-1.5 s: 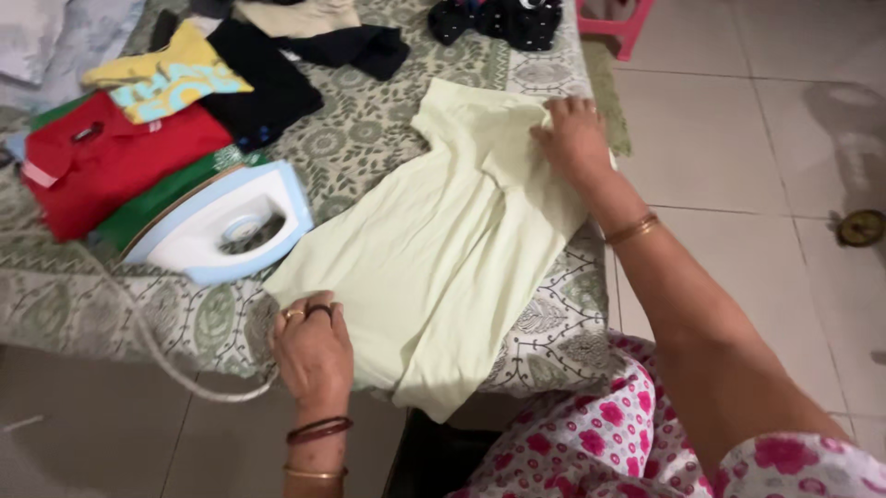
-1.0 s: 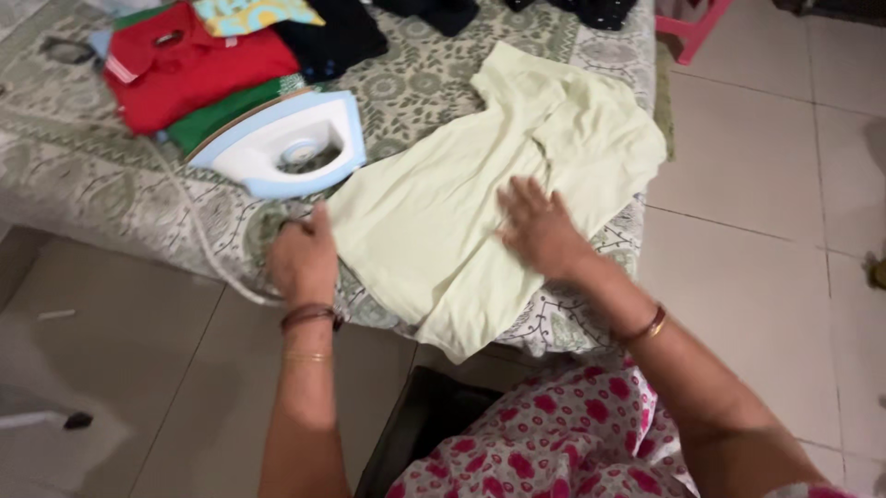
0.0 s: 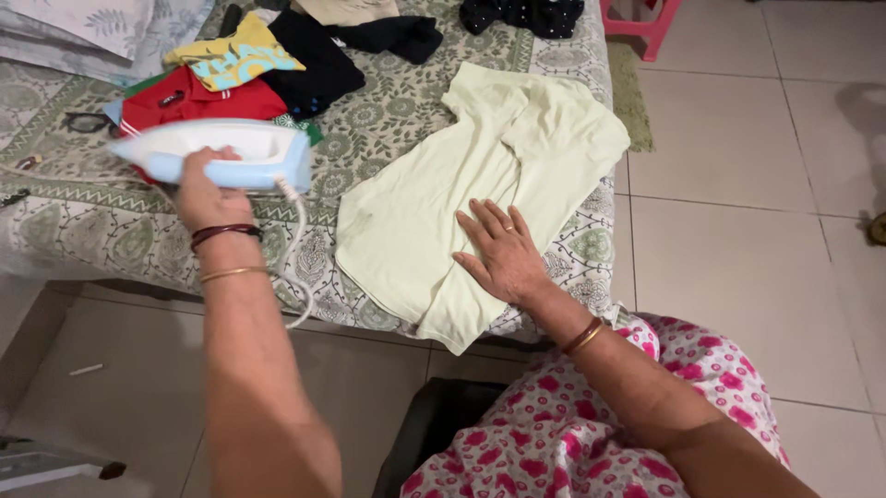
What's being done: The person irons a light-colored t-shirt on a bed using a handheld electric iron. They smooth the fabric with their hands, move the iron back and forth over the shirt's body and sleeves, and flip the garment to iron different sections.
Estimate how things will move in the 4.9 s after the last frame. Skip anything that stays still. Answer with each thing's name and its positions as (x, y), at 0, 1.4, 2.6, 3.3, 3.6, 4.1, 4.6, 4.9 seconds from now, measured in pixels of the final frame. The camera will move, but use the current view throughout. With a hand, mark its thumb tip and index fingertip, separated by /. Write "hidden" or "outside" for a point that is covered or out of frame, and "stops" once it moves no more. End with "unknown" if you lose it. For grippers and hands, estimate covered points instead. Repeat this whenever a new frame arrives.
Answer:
pale green t-shirt: (471, 194) (471, 194) (471, 194) (466, 210) (469, 207) (466, 172) (436, 174) (441, 171)
blue and white electric iron: (221, 152) (537, 225) (554, 151) (557, 165) (548, 199) (555, 212) (547, 218) (546, 199)
left hand: (204, 149)/(203, 148) (528, 284)/(503, 293) (482, 246)/(467, 223) (441, 294)/(427, 278) (448, 297)/(419, 294) (512, 196)/(504, 197) (526, 137)/(505, 141) (526, 124)/(514, 106)
right hand: (456, 256)/(462, 212) (515, 209)/(514, 205) (540, 121)/(550, 135) (558, 114)/(561, 127) (553, 155)/(553, 171) (552, 180)/(549, 186) (546, 204)/(542, 206) (545, 201)/(541, 190)

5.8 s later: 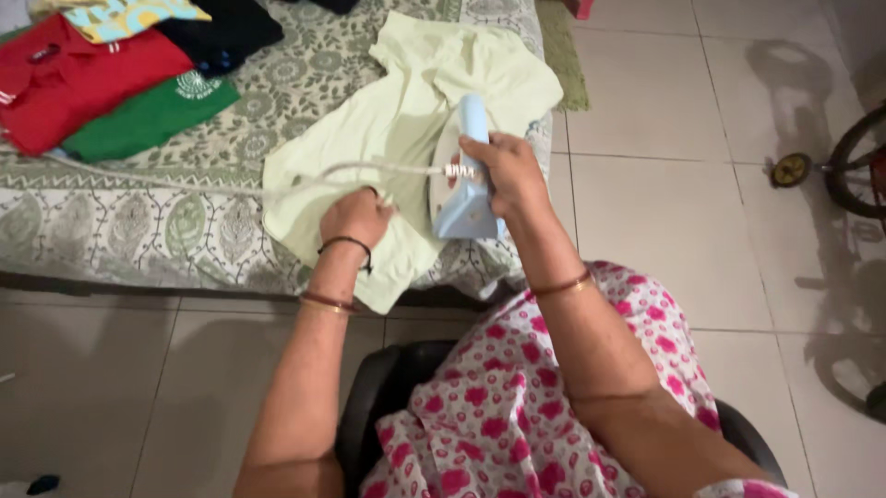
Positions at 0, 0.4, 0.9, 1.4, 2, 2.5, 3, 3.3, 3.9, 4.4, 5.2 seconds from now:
pale green t-shirt: (399, 152) (392, 151) (395, 155) (412, 136) (416, 142) (413, 136) (395, 158) (405, 163) (403, 147) (399, 153) (393, 154)
blue and white electric iron: (465, 172) (454, 193) (444, 221) (426, 272) (410, 303) (405, 309) (444, 246) (473, 191) (469, 193) (474, 158) (483, 139)
left hand: (395, 206)/(376, 207) (381, 226)/(362, 219) (356, 246)/(334, 256) (366, 240)/(368, 231) (346, 233)/(368, 230) (341, 227)/(358, 223) (353, 240)/(354, 238) (350, 252)/(339, 259) (304, 182)/(291, 166) (249, 184)/(211, 177) (245, 188)/(228, 190)
right hand: (463, 142)/(460, 152) (451, 163)/(448, 175) (435, 191)/(435, 196) (417, 252)/(415, 249) (411, 292)/(401, 282) (409, 293)/(405, 287) (452, 214)/(453, 222) (473, 160)/(475, 168) (468, 162)/(465, 170) (477, 126)/(470, 137) (476, 104)/(475, 119)

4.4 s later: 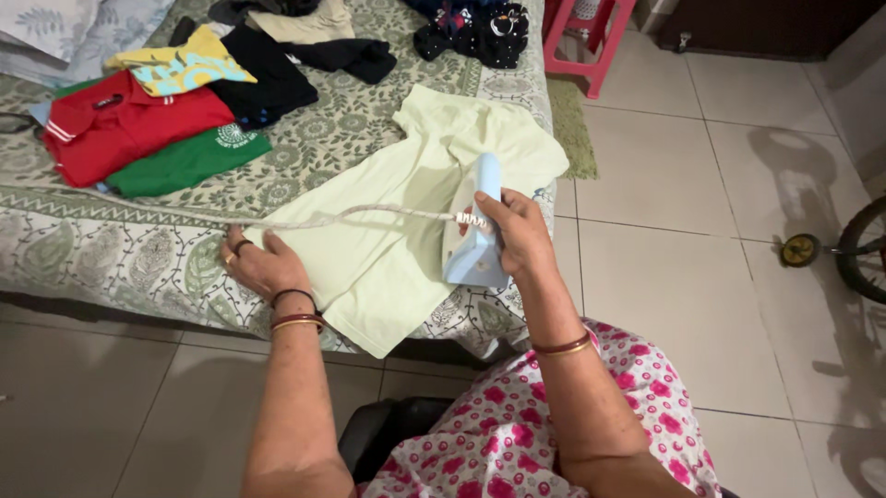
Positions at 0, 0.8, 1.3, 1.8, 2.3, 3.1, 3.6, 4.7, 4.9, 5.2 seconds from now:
pale green t-shirt: (408, 214) (403, 215) (394, 212) (458, 188) (458, 188) (458, 188) (458, 188) (429, 215) (422, 207) (421, 221)
blue and white electric iron: (475, 224) (484, 207) (490, 192) (428, 234) (415, 221) (407, 217) (386, 220) (394, 223) stops
left hand: (268, 236)/(235, 228) (264, 239)/(249, 240) (268, 238)/(244, 235) (444, 259)/(412, 224) (423, 214)/(418, 193) (416, 231)/(389, 230) (374, 182)/(366, 182) (400, 224)/(361, 201) (398, 218)/(364, 200) (397, 217)/(361, 212)
right hand: (478, 196)/(471, 205) (479, 177)/(477, 189) (485, 151)/(485, 165) (418, 205)/(418, 215) (426, 208)/(411, 214) (408, 258)/(412, 220) (416, 238)/(414, 219) (497, 115)/(508, 110) (436, 113)/(445, 100) (386, 141)/(401, 126)

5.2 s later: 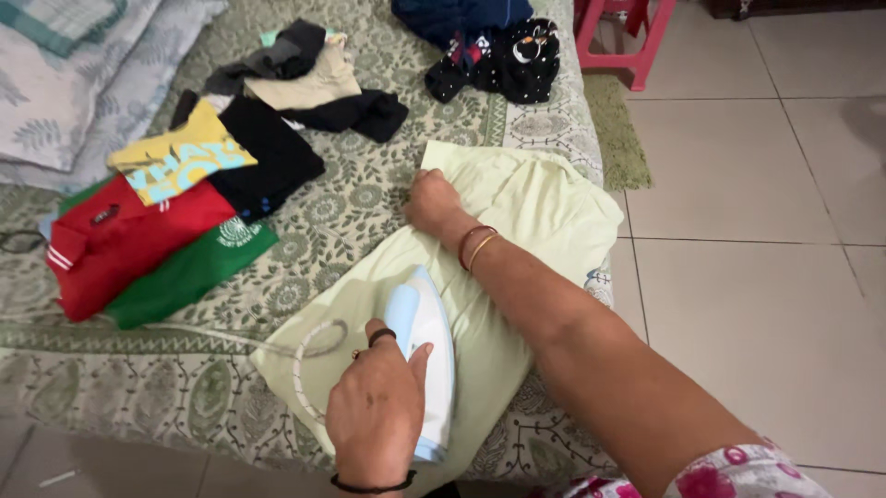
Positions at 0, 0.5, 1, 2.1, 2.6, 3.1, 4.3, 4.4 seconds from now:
pale green t-shirt: (457, 290) (479, 294) (475, 280) (458, 274) (458, 281) (434, 312) (426, 356) (436, 361)
blue and white electric iron: (419, 360) (424, 379) (448, 403) (466, 406) (472, 402) (467, 402) (447, 323) (451, 313)
left hand: (423, 350)/(380, 344) (425, 375)/(373, 375) (449, 394)/(397, 388) (468, 395)/(423, 385) (476, 409)/(430, 378) (474, 409)/(443, 393) (366, 336)/(373, 322) (379, 361)/(384, 350)
right hand: (408, 204)/(422, 183) (494, 173)/(501, 174) (527, 199)/(555, 193) (552, 177)/(563, 176) (527, 251)/(523, 231) (509, 342)/(504, 332) (436, 306)/(451, 235) (447, 292)/(459, 224)

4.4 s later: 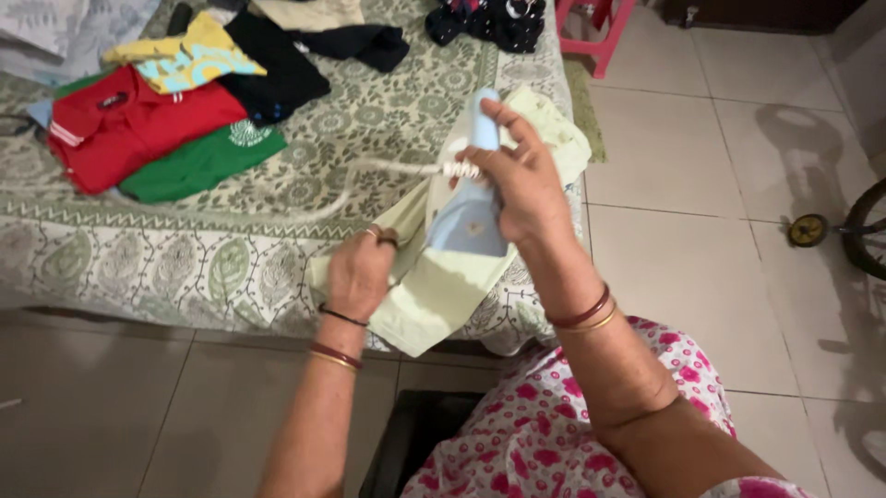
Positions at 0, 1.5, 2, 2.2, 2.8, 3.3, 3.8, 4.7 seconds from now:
pale green t-shirt: (429, 256) (444, 248) (454, 230) (447, 257) (438, 201) (428, 214) (444, 230) (485, 231)
blue and white electric iron: (468, 180) (520, 189) (539, 180) (539, 179) (537, 162) (523, 154) (487, 173) (492, 137)
left hand: (383, 244)/(387, 236) (488, 156)/(487, 144) (501, 125)/(506, 126) (520, 140)/(521, 136) (542, 131)/(536, 116) (485, 181)/(516, 165) (417, 267)/(415, 250) (466, 215)/(468, 214)
right hand: (471, 155)/(483, 105) (525, 175)/(527, 129) (539, 180)/(540, 134) (538, 182)/(538, 138) (533, 177)/(534, 129) (524, 147)/(527, 103) (482, 147)/(485, 123) (493, 95)/(496, 65)

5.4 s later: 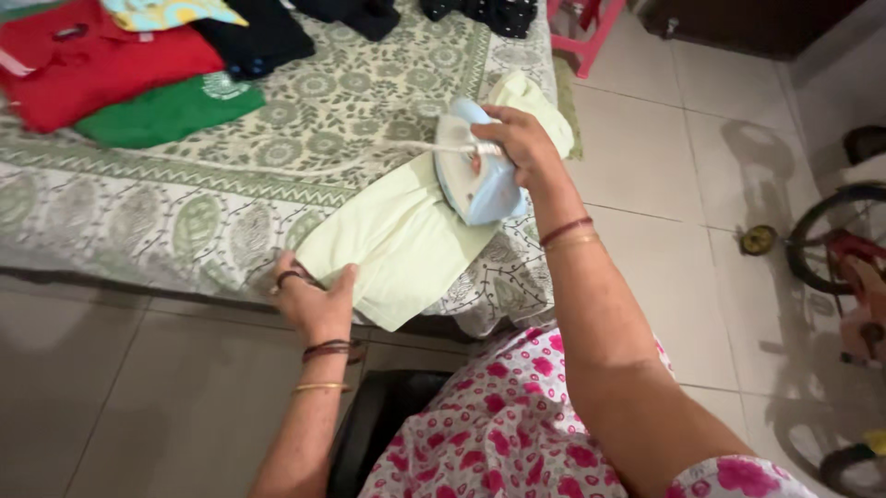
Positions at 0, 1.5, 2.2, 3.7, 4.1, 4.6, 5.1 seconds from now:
pale green t-shirt: (422, 221) (408, 233) (416, 168) (457, 176) (400, 211) (412, 215) (411, 206)
blue and white electric iron: (475, 163) (454, 204) (448, 241) (397, 274) (460, 257) (474, 223) (479, 218)
left hand: (354, 265)/(292, 247) (342, 221)/(316, 221) (330, 257)/(332, 257) (329, 263)/(319, 253) (344, 270)/(319, 253) (345, 262)/(335, 266) (320, 262)/(306, 265)
right hand: (477, 130)/(476, 112) (453, 185)/(447, 153) (459, 218)/(442, 183) (403, 255)/(385, 212) (460, 233)/(452, 193) (475, 196)/(484, 163) (479, 190)/(485, 156)

